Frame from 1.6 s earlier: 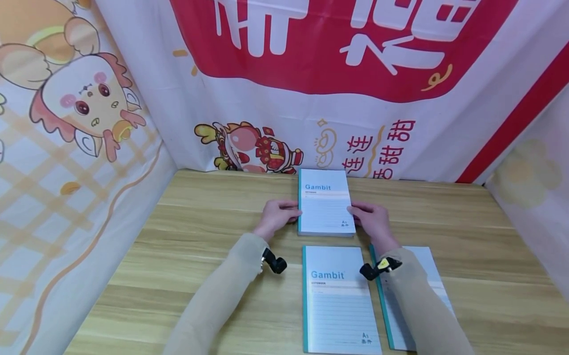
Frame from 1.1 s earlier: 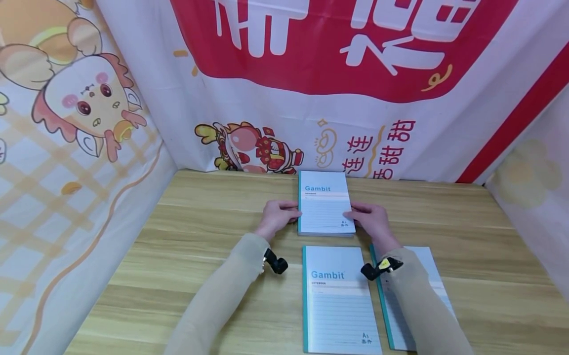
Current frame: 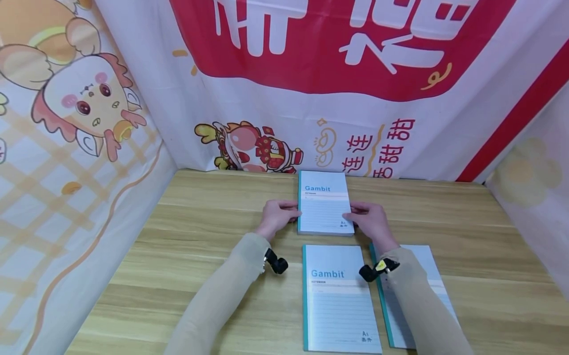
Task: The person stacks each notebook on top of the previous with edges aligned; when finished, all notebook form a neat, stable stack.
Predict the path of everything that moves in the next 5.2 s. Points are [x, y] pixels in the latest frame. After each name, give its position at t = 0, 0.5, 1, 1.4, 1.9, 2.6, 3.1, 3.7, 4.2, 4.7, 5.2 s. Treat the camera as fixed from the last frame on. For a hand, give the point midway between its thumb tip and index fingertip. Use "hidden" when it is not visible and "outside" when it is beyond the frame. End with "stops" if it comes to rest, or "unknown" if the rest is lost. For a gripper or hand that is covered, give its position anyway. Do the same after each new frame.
left hand: [296, 207] [295, 208] [294, 205] [290, 202] [287, 221] [293, 251] [294, 265] [297, 276] [297, 275] [304, 278] [308, 278]
right hand: [343, 207] [343, 207] [344, 206] [352, 205] [356, 218] [358, 245] [357, 261] [358, 268] stops

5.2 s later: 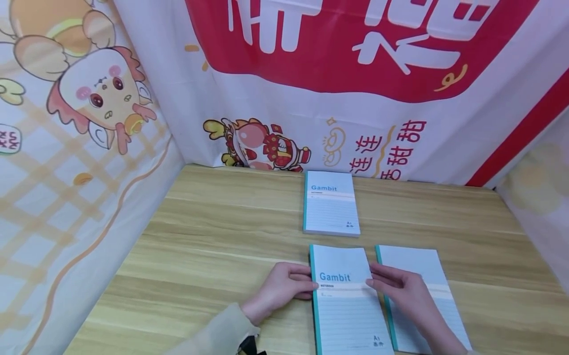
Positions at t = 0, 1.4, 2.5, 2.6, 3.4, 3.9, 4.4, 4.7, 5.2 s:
light blue Gambit notebook: [347, 299] [339, 285] [336, 263] [336, 262] [339, 244] [337, 231] [336, 218] [334, 211] [331, 204]
left hand: [312, 278] [306, 261] [301, 243] [301, 242] [303, 253] [302, 241] [302, 224] [301, 216] [301, 209]
right hand: [364, 269] [362, 268] [361, 270] [361, 269] [364, 252] [362, 238] [359, 225] [356, 218] [354, 210]

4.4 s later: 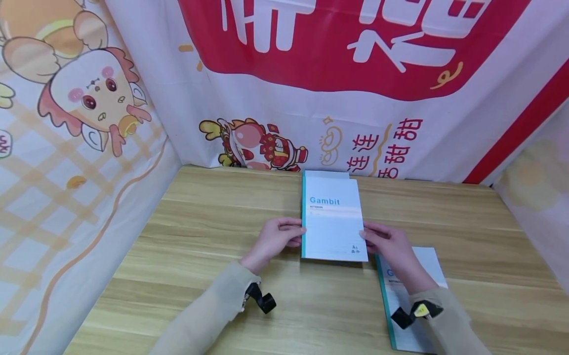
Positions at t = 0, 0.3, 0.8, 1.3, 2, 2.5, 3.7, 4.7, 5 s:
light blue Gambit notebook: [333, 218] [332, 210] [329, 203] stops
left hand: [300, 225] [299, 216] [298, 209] [299, 205] [300, 203] [300, 203] [299, 205] [295, 203] [297, 209]
right hand: [357, 224] [354, 217] [351, 209] [351, 204] [348, 205] [347, 205] [347, 208] [353, 211] [367, 217]

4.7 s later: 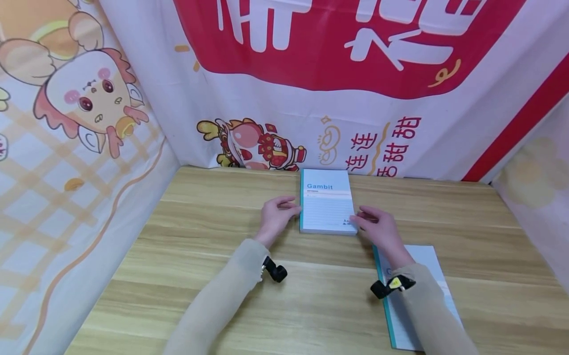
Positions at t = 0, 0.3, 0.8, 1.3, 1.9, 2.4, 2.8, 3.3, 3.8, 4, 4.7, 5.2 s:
light blue Gambit notebook: [415, 295] [415, 295] [415, 295] [415, 295] [415, 295] [415, 295] [415, 298] [421, 300] [424, 301] [423, 299] [412, 282] [386, 254]
left hand: [294, 202] [296, 209] [309, 228] [341, 261] [371, 277] [372, 279] [383, 280] [382, 277] [380, 275] [384, 275] [377, 260] [353, 239]
right hand: [352, 210] [366, 216] [394, 231] [419, 243] [432, 252] [432, 256] [432, 258] [433, 257] [433, 257] [432, 257] [434, 255] [410, 257]

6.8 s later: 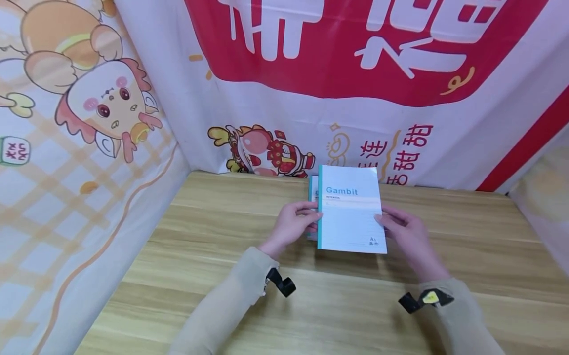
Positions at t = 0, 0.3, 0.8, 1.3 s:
light blue Gambit notebook: [350, 208] [344, 202] [337, 201] [337, 205]
right hand: [374, 208] [364, 203] [356, 204] [354, 205]

